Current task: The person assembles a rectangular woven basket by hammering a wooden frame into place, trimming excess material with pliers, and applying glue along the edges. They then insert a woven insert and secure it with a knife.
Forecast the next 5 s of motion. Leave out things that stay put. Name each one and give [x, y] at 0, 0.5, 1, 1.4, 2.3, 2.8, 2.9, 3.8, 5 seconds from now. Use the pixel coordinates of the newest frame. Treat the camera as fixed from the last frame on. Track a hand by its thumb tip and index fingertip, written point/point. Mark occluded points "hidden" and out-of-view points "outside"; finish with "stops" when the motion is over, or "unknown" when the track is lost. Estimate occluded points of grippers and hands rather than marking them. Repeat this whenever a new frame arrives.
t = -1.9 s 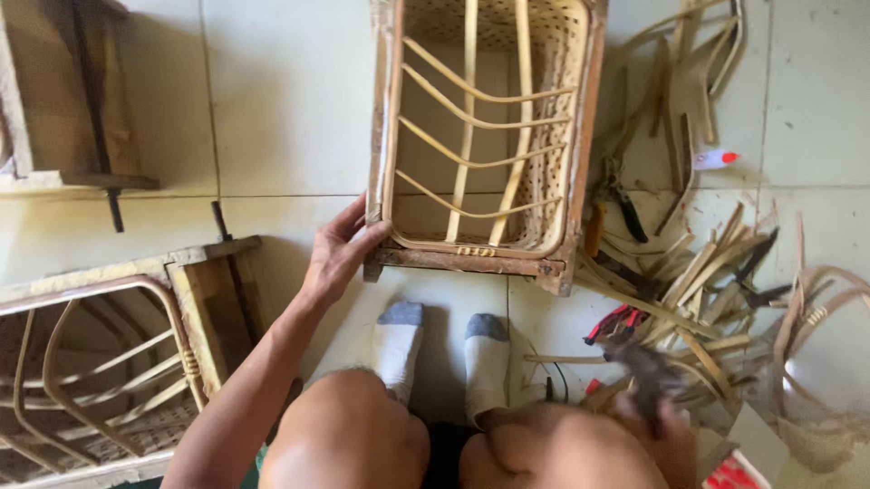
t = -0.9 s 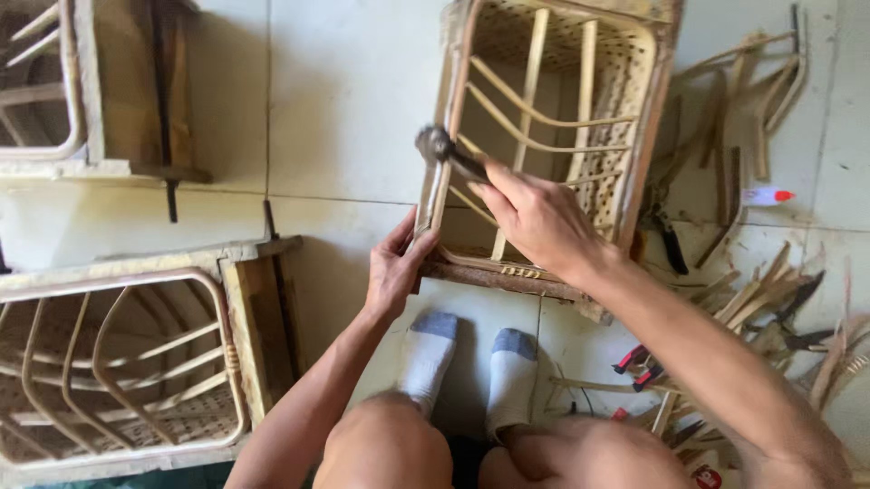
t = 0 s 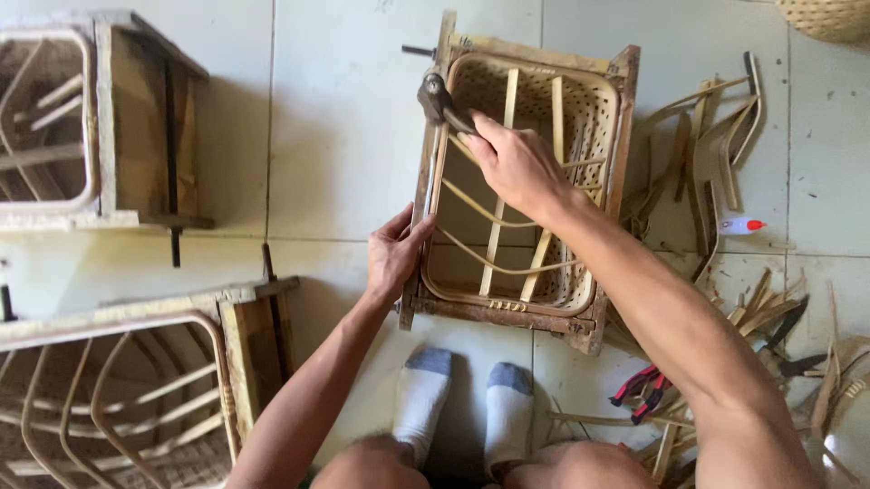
woven basket in wooden mold frame: [521, 186] [517, 196] [514, 191] [510, 191] [511, 194] [518, 193] [521, 194] [534, 181] [524, 205]
dark-handled hammer: [458, 120] [468, 75] [565, 37] [583, 67] [637, 99] [543, 70] [520, 61] [462, 260] [600, 376]
left hand: [429, 219]/[417, 201] [435, 181]/[422, 166] [452, 333]/[462, 290] [451, 327]/[464, 294] [409, 282]/[394, 252] [419, 240]/[407, 222] [424, 230]/[410, 211] [435, 326]/[403, 282] [455, 335]/[452, 287]
right hand: [475, 137]/[471, 128] [478, 86]/[475, 88] [565, 59]/[555, 76] [581, 84]/[573, 77] [641, 116]/[638, 104] [553, 89]/[544, 83] [527, 87]/[521, 83] [473, 276]/[468, 239] [598, 398]/[599, 377]

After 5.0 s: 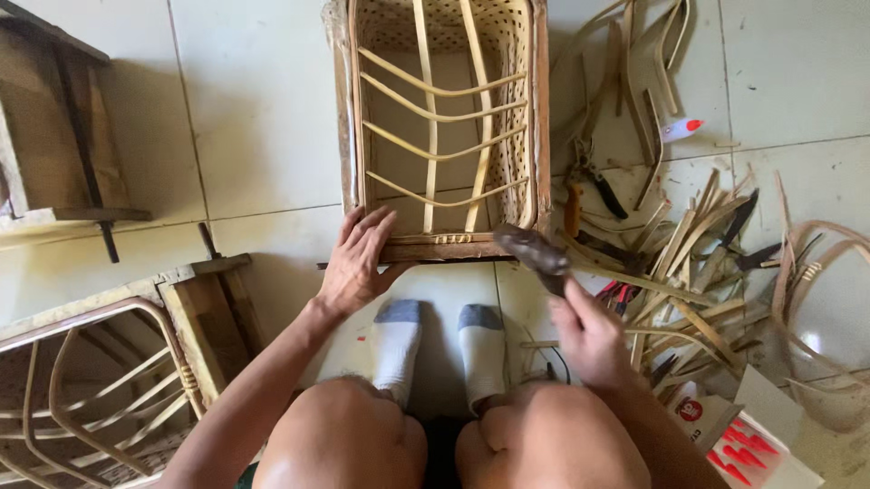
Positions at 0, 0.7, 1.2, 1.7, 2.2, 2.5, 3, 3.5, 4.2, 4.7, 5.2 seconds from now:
woven basket in wooden mold frame: [442, 109] [474, 120] [461, 129] [458, 110] [451, 105] [449, 104] [449, 102] [444, 113] [440, 126] [413, 177] [425, 175]
dark-handled hammer: [551, 276] [464, 265] [572, 237] [561, 103] outside outside [540, 173] [581, 270] [635, 154] [595, 251] [616, 280]
left hand: [409, 264]/[392, 213] [428, 262]/[362, 197] [398, 268]/[434, 245] [396, 259]/[429, 235] [367, 200]/[352, 176] [364, 185]/[353, 168] [312, 127]/[307, 116] [407, 30]/outside [314, 86]/[280, 101] [295, 219]/[276, 225] [286, 215]/[288, 225]
right hand: [550, 298]/[550, 277] [482, 292]/[479, 261] [578, 260]/[582, 239] [569, 120]/[571, 117] outside/[531, 29] outside/[441, 22] [520, 192]/[524, 188] [541, 283]/[568, 284] [621, 159]/[617, 171] [588, 265]/[581, 254] [608, 292]/[600, 284]

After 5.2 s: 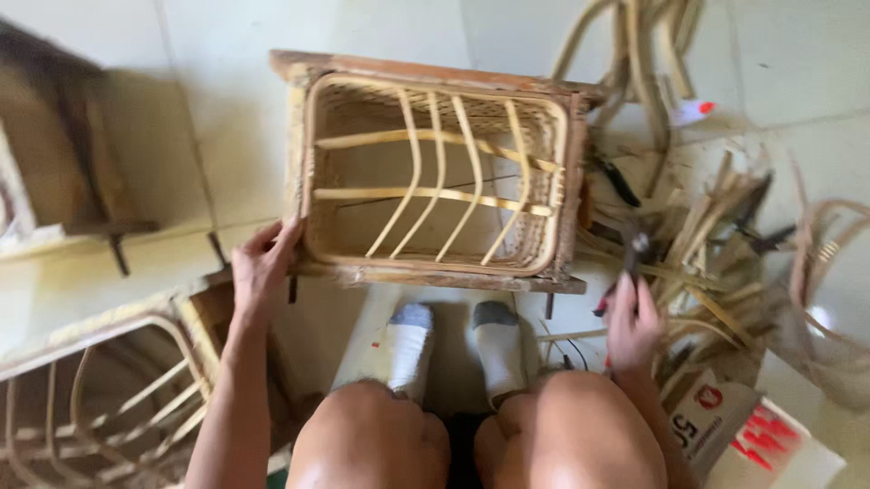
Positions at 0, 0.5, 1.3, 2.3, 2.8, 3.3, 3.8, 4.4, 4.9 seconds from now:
woven basket in wooden mold frame: [435, 174] [458, 168] [398, 180] [438, 160] [438, 160] [438, 160] [428, 166] [420, 164] [388, 169]
dark-handled hammer: [629, 272] [586, 333] [557, 337] stops
red-handled pliers: [605, 303] [605, 303] [605, 303] [674, 339] [581, 283] [343, 258] [284, 255] [261, 254] [304, 202]
left hand: [298, 223]/[300, 232] [280, 210]/[298, 217] [286, 243]/[275, 234] [374, 275]/[385, 270] [516, 287]/[541, 250] [312, 278]/[324, 284] [303, 261]/[295, 292] [304, 259]/[294, 291] [266, 256]/[248, 263]
right hand: [623, 285]/[614, 276] [588, 305]/[591, 297] [628, 244]/[632, 238] [712, 338]/[713, 340] [597, 308]/[590, 296] [397, 287]/[389, 278] [353, 262]/[367, 261] [349, 260]/[368, 255] [374, 226]/[378, 223]

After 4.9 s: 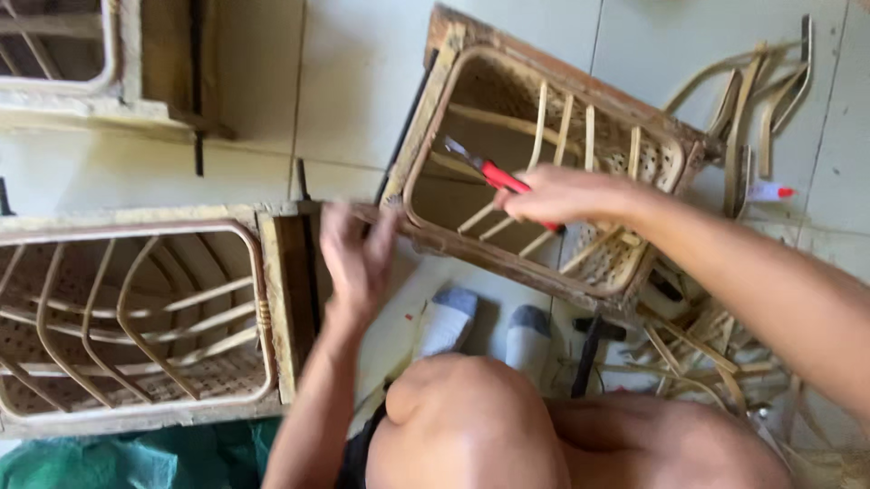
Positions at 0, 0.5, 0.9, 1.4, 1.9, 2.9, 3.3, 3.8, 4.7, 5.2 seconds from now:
woven basket in wooden mold frame: [544, 166] [557, 166] [549, 167] [538, 172] [532, 167] [524, 182] [530, 179] [527, 176] [578, 174] [575, 176]
red-handled pliers: [500, 177] [480, 163] [508, 164] [507, 108] [507, 95] [634, 257] [604, 189] [602, 173] [633, 343] [646, 360]
left hand: [403, 212]/[381, 212] [419, 188]/[404, 159] [408, 171]/[402, 150] [450, 95]/[440, 66] [453, 90]/[437, 58] [536, 79]/[530, 95] [534, 71]/[533, 84] [536, 70]/[537, 78] [449, 268]/[487, 247] [444, 282]/[446, 240]
right hand: [515, 216]/[502, 212] [498, 198]/[517, 203] [519, 196]/[512, 199] [505, 138]/[488, 138] [507, 123]/[503, 138] [631, 278]/[607, 255] [614, 209]/[585, 200] [605, 190]/[582, 195] [636, 361]/[644, 353] [637, 366]/[645, 378]

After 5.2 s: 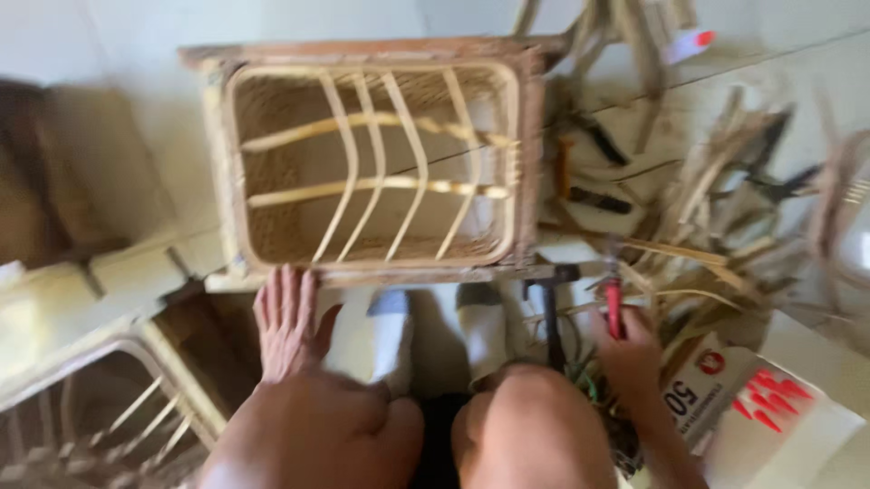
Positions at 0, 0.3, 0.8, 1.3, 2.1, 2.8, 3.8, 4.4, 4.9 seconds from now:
woven basket in wooden mold frame: [374, 166] [370, 166] [370, 166] [370, 166] [355, 165] stops
red-handled pliers: [613, 299] [590, 286] [601, 293] stops
small glue bottle with red nozzle: [687, 45] [687, 45] [687, 49] outside [292, 92] [261, 77] [326, 69] [346, 70] [396, 66]
left hand: [336, 310]/[307, 275] [327, 319]/[299, 283] [331, 329]/[302, 292] [310, 304]/[273, 266] [254, 219]/[203, 185] [252, 219]/[202, 187] [257, 219]/[206, 184] [259, 219]/[209, 184] [259, 218]/[213, 186]
right hand: [590, 314]/[606, 324] [580, 299]/[598, 304] [659, 45]/[689, 47] [676, 28]/outside [337, 117]/[331, 77] [318, 98]/[294, 57] [376, 91]/[360, 51] [393, 84]/[382, 57] [441, 90]/[428, 51]

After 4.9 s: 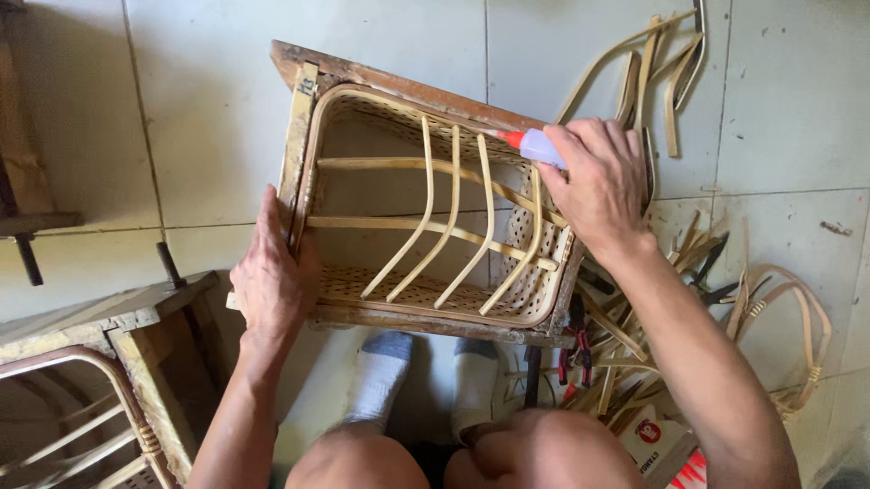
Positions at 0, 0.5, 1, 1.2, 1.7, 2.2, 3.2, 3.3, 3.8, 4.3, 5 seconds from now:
woven basket in wooden mold frame: [435, 206] [432, 206] [431, 208] [430, 209] [424, 207] stops
small glue bottle with red nozzle: [538, 145] [564, 153] [571, 160] [589, 167] [615, 171] [629, 213] [576, 289] [574, 288] [562, 310] [560, 318] [564, 319]
left hand: [305, 234]/[264, 188] [304, 232]/[264, 186] [307, 235]/[270, 190] [305, 237]/[268, 192] [304, 234]/[268, 190] [304, 235]/[268, 194] [305, 236]/[273, 200] [307, 238]/[273, 200] [304, 239]/[269, 203] [309, 242]/[266, 208] [304, 246]/[265, 212]
right hand: [539, 165]/[548, 133] [565, 170]/[575, 141] [573, 174]/[585, 148] [590, 178]/[601, 153] [614, 181]/[631, 160] [616, 231]/[623, 219] [580, 292]/[570, 296] [578, 293]/[569, 297] [566, 310]/[560, 308] [563, 319]/[557, 323] [566, 325]/[559, 326]

